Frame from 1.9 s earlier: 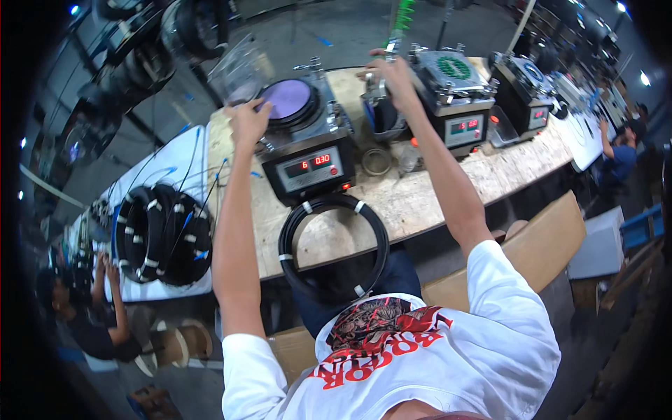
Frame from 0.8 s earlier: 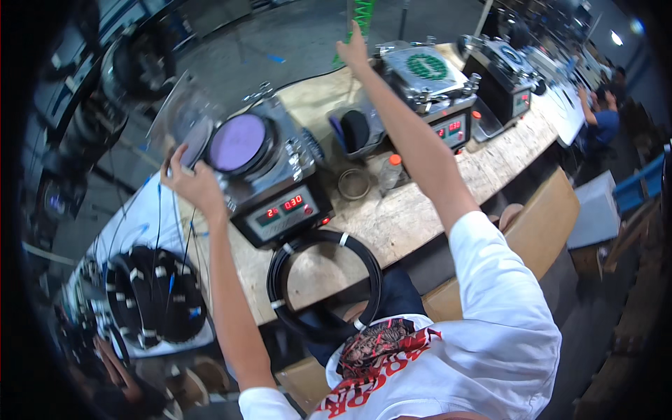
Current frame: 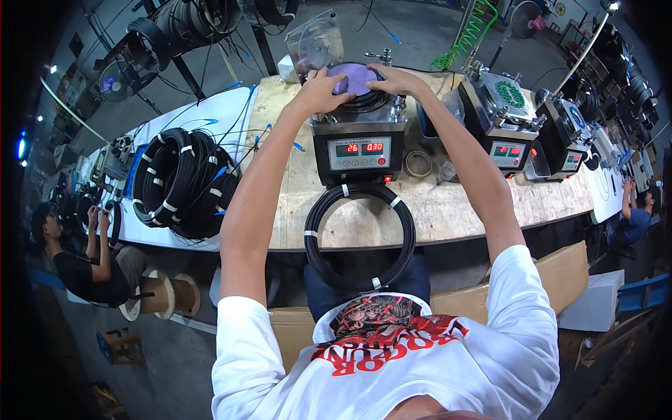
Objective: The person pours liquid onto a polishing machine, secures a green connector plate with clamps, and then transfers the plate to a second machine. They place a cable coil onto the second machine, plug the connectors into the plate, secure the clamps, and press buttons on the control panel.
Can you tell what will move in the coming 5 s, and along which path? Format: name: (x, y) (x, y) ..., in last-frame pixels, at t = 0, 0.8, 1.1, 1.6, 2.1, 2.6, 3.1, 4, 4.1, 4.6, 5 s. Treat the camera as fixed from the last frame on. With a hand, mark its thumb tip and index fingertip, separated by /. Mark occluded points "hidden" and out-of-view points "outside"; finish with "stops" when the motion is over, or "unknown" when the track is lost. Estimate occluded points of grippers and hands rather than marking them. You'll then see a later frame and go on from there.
clear bottle with orange cap: (447, 168) (447, 168) (447, 167) (447, 165) (449, 95) (359, 81) (349, 53) (426, 88) (434, 97) (447, 158) (445, 166)
left hand: (353, 100)/(343, 76) (340, 84)/(343, 74) (333, 71)/(339, 58) (294, 72)/(289, 58) (310, 68)/(306, 56) (306, 75)/(304, 61) (310, 78)/(304, 60) (301, 78)/(291, 64) (300, 77)/(287, 66) (307, 67)/(298, 62) (316, 66)/(310, 63)
right hand: (364, 86)/(365, 67) (361, 88)/(363, 70) (394, 74)/(399, 63) (444, 173)/(454, 167) (438, 106)/(449, 94) (371, 66)/(359, 63) (350, 49)/(349, 46) (414, 99)/(425, 82) (418, 108)/(430, 92) (439, 160)/(456, 146) (424, 91)/(424, 89)

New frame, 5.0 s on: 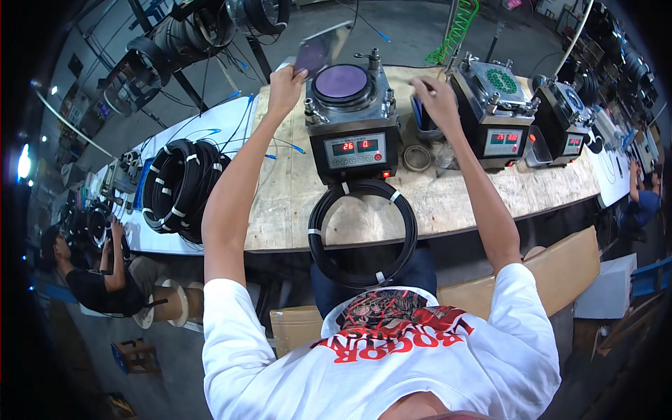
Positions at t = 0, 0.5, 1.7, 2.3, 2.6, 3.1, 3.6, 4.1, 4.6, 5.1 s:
square metal plate with green connectors: (320, 50) (342, 52) (353, 80) stops
black cable coil with blue connectors: (362, 233) (362, 233) (362, 233) (362, 233) (362, 233) (362, 233) (362, 233) (365, 234) (372, 250) (441, 223)
left hand: (311, 68)/(306, 67) (326, 81)/(311, 34) (320, 107)/(310, 77) (344, 92)/(335, 57) (351, 63)/(340, 44) (336, 64)/(329, 49) (307, 177)/(300, 166) (330, 208)/(315, 197) (336, 220)/(316, 213) (380, 182)/(349, 172)
right hand: (416, 84)/(416, 83) (369, 50)/(368, 43) (383, 81)/(383, 73) (369, 95)/(378, 67) (364, 58)/(369, 51) (368, 61)/(366, 53) (400, 174)/(410, 179) (392, 200)/(402, 188) (396, 214)/(408, 200) (456, 190)/(463, 169)

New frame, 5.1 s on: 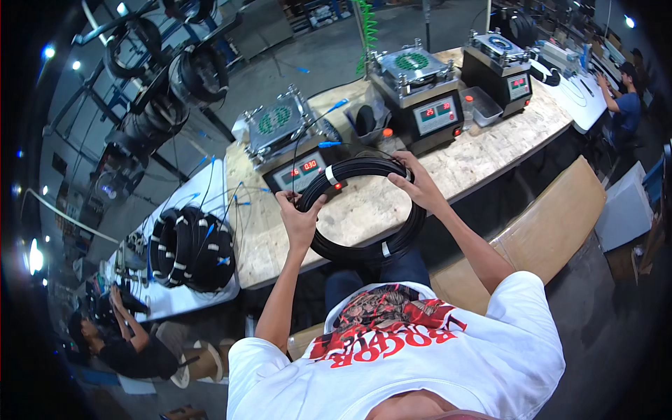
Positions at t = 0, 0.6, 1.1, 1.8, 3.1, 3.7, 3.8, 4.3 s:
black cable coil with blue connectors: (362, 210) (423, 90) (430, 66) (437, 74) (434, 57) (427, 60) stops
left hand: (321, 196)/(295, 197) (379, 81)/(360, 92) (387, 72)/(370, 84) (361, 66)/(357, 73) (367, 38)/(366, 41) (378, 43)/(372, 45) (378, 47)/(374, 47) (380, 49)/(376, 49)
right hand: (387, 177)/(391, 157) (450, 68)/(450, 64) (438, 55)/(437, 55) (422, 50)/(425, 55) (402, 29)/(395, 30) (403, 39)/(396, 38) (403, 42)/(397, 41) (407, 51)/(409, 52)

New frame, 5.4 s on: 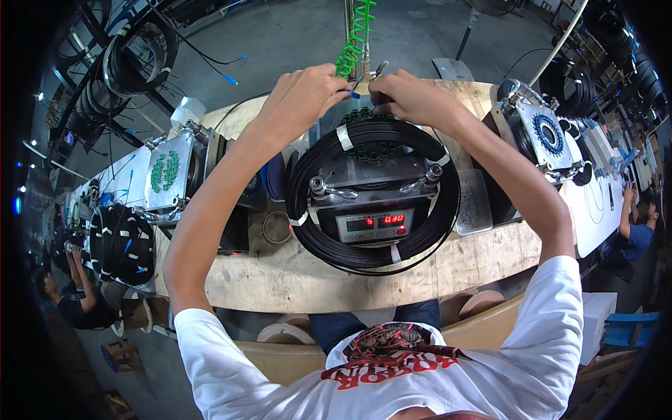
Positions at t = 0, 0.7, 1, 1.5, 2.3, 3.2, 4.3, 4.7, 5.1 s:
left hand: (346, 96)/(344, 87) (352, 106)/(341, 102) (354, 107)/(348, 101) (358, 105)/(349, 100) (359, 76)/(358, 88) (346, 41)/(355, 54) (303, 76)/(307, 82) (302, 74)/(305, 78) (295, 80)/(298, 78)
right hand: (382, 111)/(380, 104) (417, 122)/(415, 113) (414, 127)/(413, 112) (422, 102)/(414, 93) (411, 72)/(410, 73) (409, 66)/(403, 58) (436, 164)/(444, 142) (434, 164)/(441, 141) (432, 165)/(438, 144)

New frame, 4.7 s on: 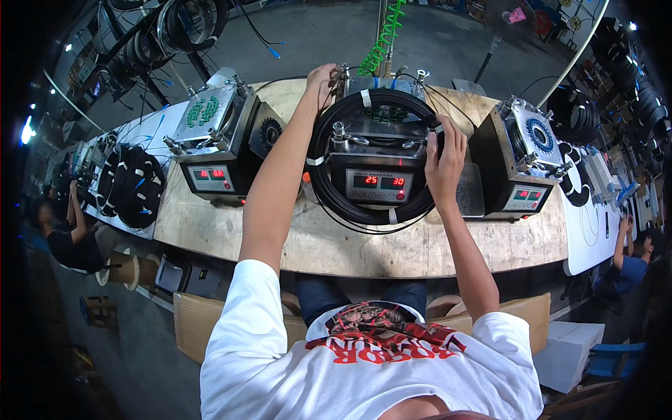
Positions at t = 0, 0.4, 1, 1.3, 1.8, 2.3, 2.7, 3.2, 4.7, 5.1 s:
left hand: (331, 61)/(333, 65) (325, 65)/(327, 63) (365, 153)/(354, 134) (345, 147)/(329, 139) (320, 138)/(317, 140) (323, 142)/(316, 139) (323, 144)/(320, 142) (320, 144)/(314, 140) stops
right hand: (431, 135)/(438, 117) (429, 136)/(435, 118) (430, 138)/(436, 119) (429, 140)/(439, 120) (430, 141)/(439, 121) (423, 143)/(435, 121) (411, 158)/(421, 149) (443, 153)/(448, 151) (400, 195)/(393, 163) (399, 194)/(389, 160)

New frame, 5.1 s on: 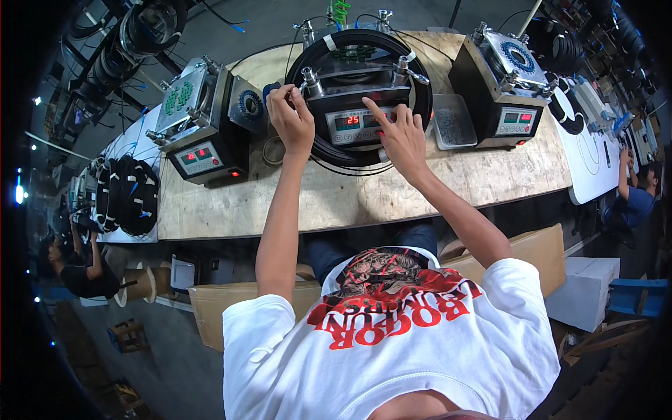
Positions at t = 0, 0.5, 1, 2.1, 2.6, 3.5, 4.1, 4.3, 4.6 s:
left hand: (296, 91)/(292, 89) (290, 92)/(283, 90) (286, 92)/(293, 92) (299, 103)/(292, 98) (299, 96)/(293, 98) (273, 35)/(281, 43) (293, 29)/(302, 36) stops
right hand: (387, 132)/(369, 98) (408, 117)/(414, 93) (436, 73)/(425, 87) (419, 80)/(425, 79) (421, 84)/(422, 81) (415, 22)/(411, 27) (391, 17)/(386, 25) (393, 21)/(387, 28) (396, 16)/(393, 23)

